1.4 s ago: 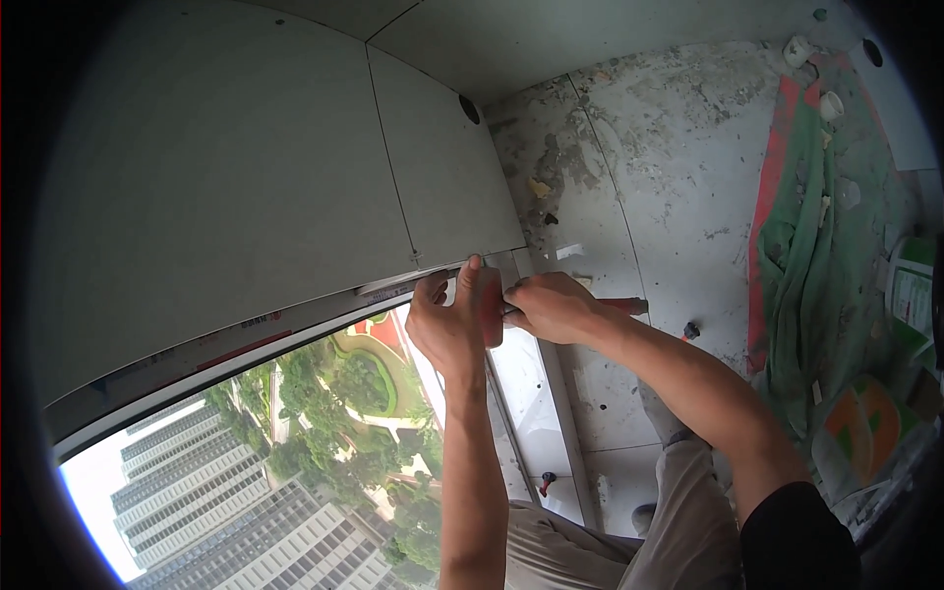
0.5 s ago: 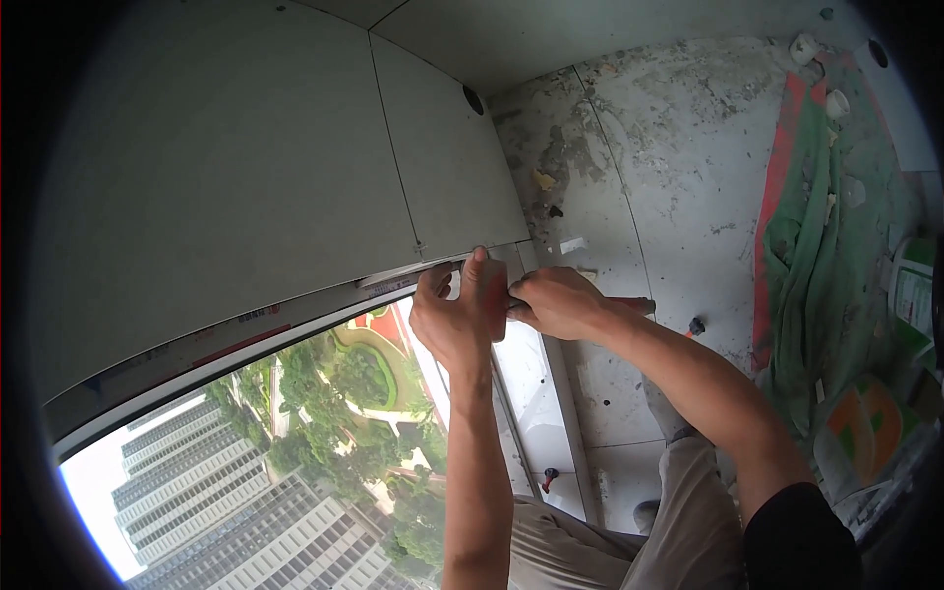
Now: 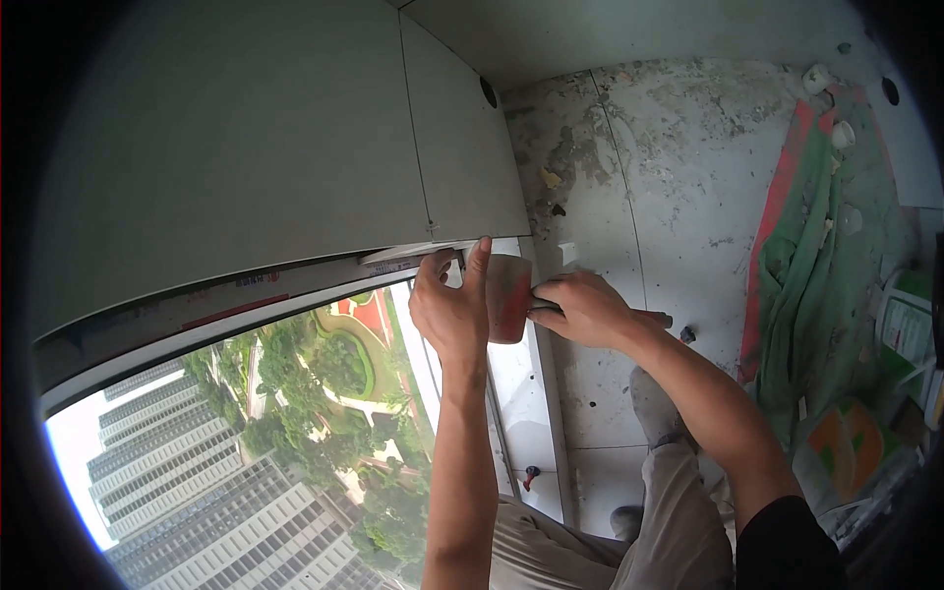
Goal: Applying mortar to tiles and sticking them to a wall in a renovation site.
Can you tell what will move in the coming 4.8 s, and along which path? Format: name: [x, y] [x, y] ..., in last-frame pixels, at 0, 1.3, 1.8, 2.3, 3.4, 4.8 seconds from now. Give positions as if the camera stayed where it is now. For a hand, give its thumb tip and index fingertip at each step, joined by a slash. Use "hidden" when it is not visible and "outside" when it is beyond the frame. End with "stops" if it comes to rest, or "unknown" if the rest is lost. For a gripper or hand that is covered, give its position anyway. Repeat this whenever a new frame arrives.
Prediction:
red rubber mallet: [531, 302] [676, 283] [675, 284] [673, 284] [666, 307] [666, 307]
left hand: [485, 242]/[449, 258] [509, 385]/[499, 383] [516, 383]/[512, 379] [499, 361]/[484, 351] [458, 230]/[422, 229] [458, 235]/[417, 231]
right hand: [538, 318]/[544, 306] [676, 304]/[686, 291] [676, 304]/[687, 290] [674, 304]/[686, 291] [648, 304]/[650, 295] [525, 229]/[529, 220]

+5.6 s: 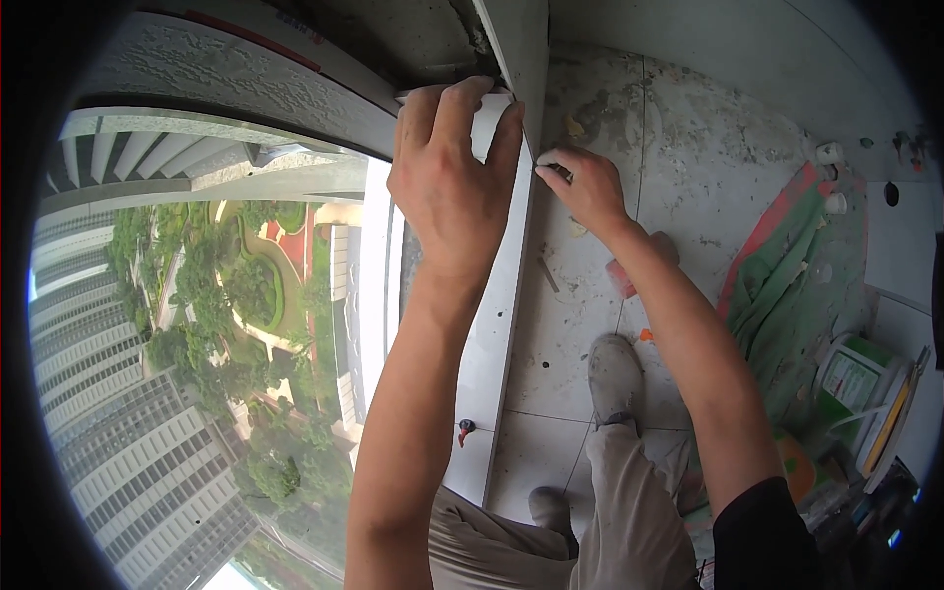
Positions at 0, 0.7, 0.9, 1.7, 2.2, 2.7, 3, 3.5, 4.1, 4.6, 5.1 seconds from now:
left hand: [512, 111]/[490, 89] [502, 131]/[474, 103] [507, 262]/[482, 251] [462, 324]/[455, 324] [481, 309]/[469, 313] [470, 358]/[445, 334] [487, 364]/[450, 318] [480, 348]/[454, 306] [463, 340]/[443, 308] [461, 347]/[441, 314] [454, 346]/[437, 296]
right hand: [540, 171]/[545, 163] [559, 197]/[562, 188] [574, 288]/[582, 283] [571, 358]/[585, 361] [574, 356]/[588, 363] [581, 347]/[588, 343] [733, 427]/[710, 409] [768, 583]/[803, 551] [766, 589]/[797, 571] outside [878, 436]/[902, 423]

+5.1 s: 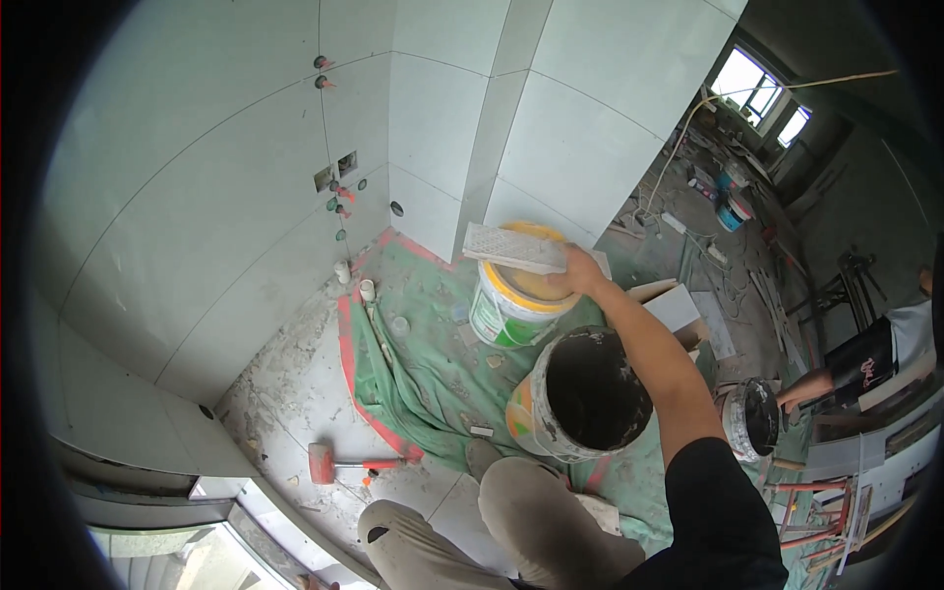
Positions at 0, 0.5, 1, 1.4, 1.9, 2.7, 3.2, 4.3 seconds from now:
long narrow tile with textured back: [534, 249] [528, 256] [582, 224] [535, 288] [302, 462] [376, 559] [359, 512] outside
left hand: [338, 577]/[310, 565] [338, 581]/[310, 572] [330, 564]/[301, 563] [412, 495]/[370, 478] [329, 548]/[316, 420] [329, 557]/[353, 516] [318, 488]/[354, 454] outside
right hand: [545, 284]/[554, 243] [548, 281]/[538, 235] [579, 252]/[586, 215] [532, 330]/[523, 263] [364, 535]/[317, 449] [659, 410]/[658, 399] [642, 469]/[640, 465] [642, 537]/[636, 554]

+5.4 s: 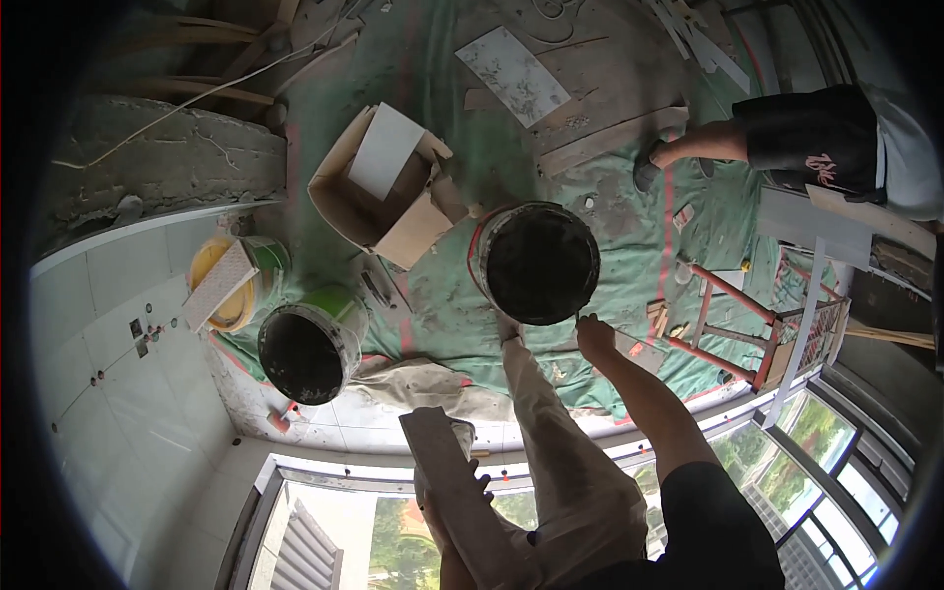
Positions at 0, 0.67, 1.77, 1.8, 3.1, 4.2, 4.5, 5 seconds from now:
long narrow tile with textured back: [460, 499] [461, 474] [446, 422] [444, 414] [501, 308] [479, 401] outside outside
trowel with wooden handle: hidden hidden [564, 298] [561, 297] [593, 321] [589, 374] [651, 351] hidden
left hand: [419, 492]/[454, 465] [425, 466]/[458, 439] [426, 429]/[458, 401] [425, 422]/[458, 395] [464, 303]/[517, 283] [427, 393]/[500, 360] outside/[463, 561] outside
right hand: [581, 329]/[584, 327] [569, 302]/[575, 301] [550, 307]/[561, 313] [547, 306]/[558, 312] [579, 371]/[580, 367] [598, 380]/[601, 397] [653, 357]/[655, 373] unknown

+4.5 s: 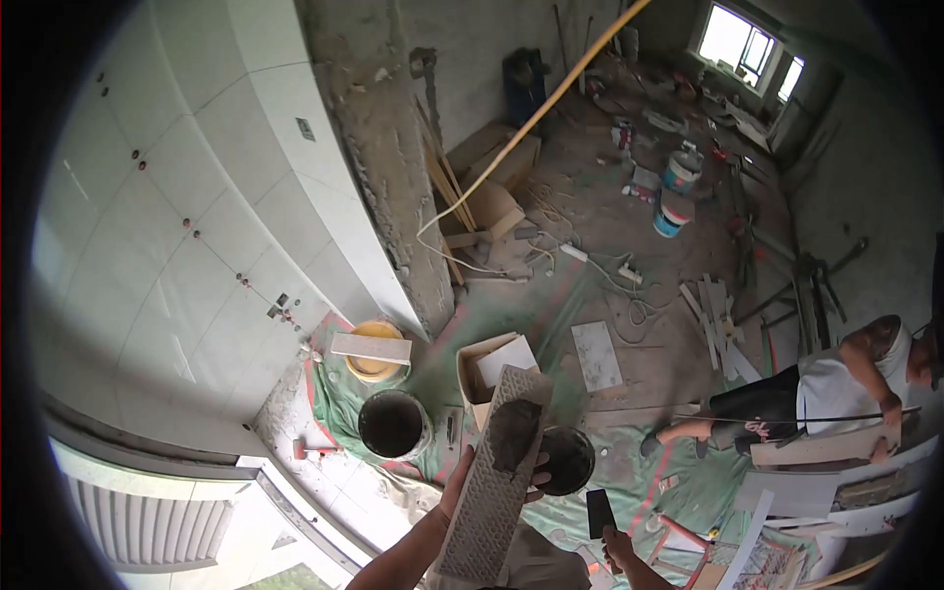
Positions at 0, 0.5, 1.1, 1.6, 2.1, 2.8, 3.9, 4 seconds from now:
long narrow tile with textured back: [496, 475] [446, 510] [397, 580] [434, 585] [478, 569] [447, 548] [411, 550] [411, 548]
trowel with wooden handle: [603, 524] [634, 422] [484, 537] [534, 502] [556, 559] [500, 558] [501, 525] [452, 553]
left hand: [462, 443]/[526, 441] [414, 483]/[459, 456] [368, 560]/[411, 535] [395, 570]/[449, 538] [451, 535]/[503, 516] [410, 519]/[444, 504] [373, 524]/[396, 512] [375, 521]/[402, 507]
right hand: [603, 526]/[601, 541] [657, 482]/[670, 470] [535, 582]/[553, 565] [584, 539]/[608, 513] [616, 582]/[635, 556] [534, 575]/[530, 582] [528, 550]/[529, 563] [488, 581]/[494, 589]

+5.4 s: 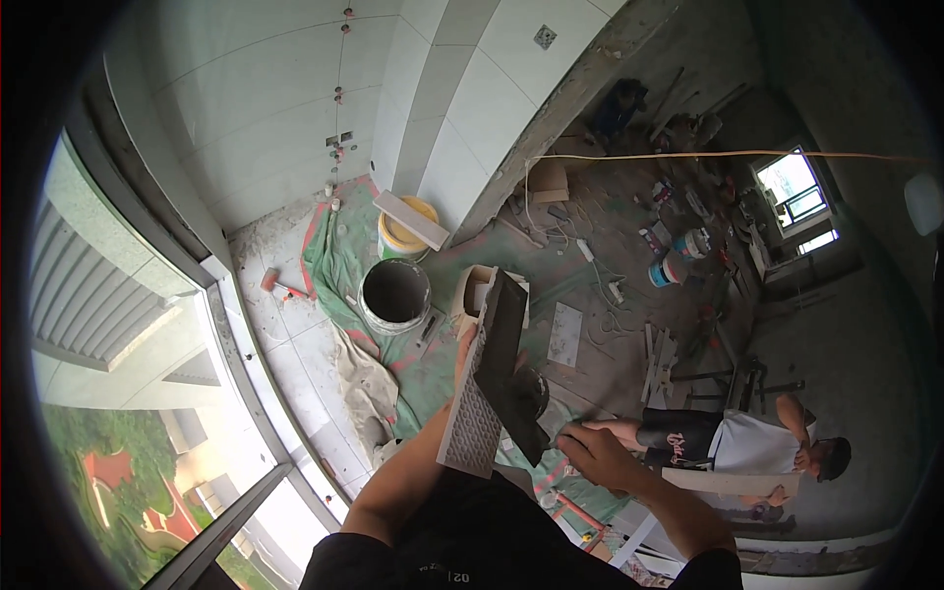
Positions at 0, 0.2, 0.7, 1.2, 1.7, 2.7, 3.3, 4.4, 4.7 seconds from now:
long narrow tile with textured back: [484, 375] [481, 361] [501, 392] [496, 375] [520, 356] [516, 366] [521, 368] [504, 349] [503, 353]
trowel with wooden handle: [524, 425] [511, 463] [527, 373] [535, 430] [548, 402] [580, 373] [592, 365] [546, 440] [514, 455]
left hand: [470, 327]/[500, 321] [463, 314]/[498, 311] [503, 359]/[520, 346] [489, 330]/[518, 328] [505, 313]/[545, 307] [494, 328]/[541, 325] [510, 334]/[546, 324] [485, 309]/[512, 310] [483, 315]/[508, 319]
right hand: [559, 444]/[561, 448] [554, 482]/[555, 481] [559, 390]/[562, 398] [570, 449]/[579, 446] [572, 438]/[571, 441] [590, 404]/[591, 414] [626, 388]/[624, 400] [581, 460]/[583, 463] [559, 474]/[556, 472]

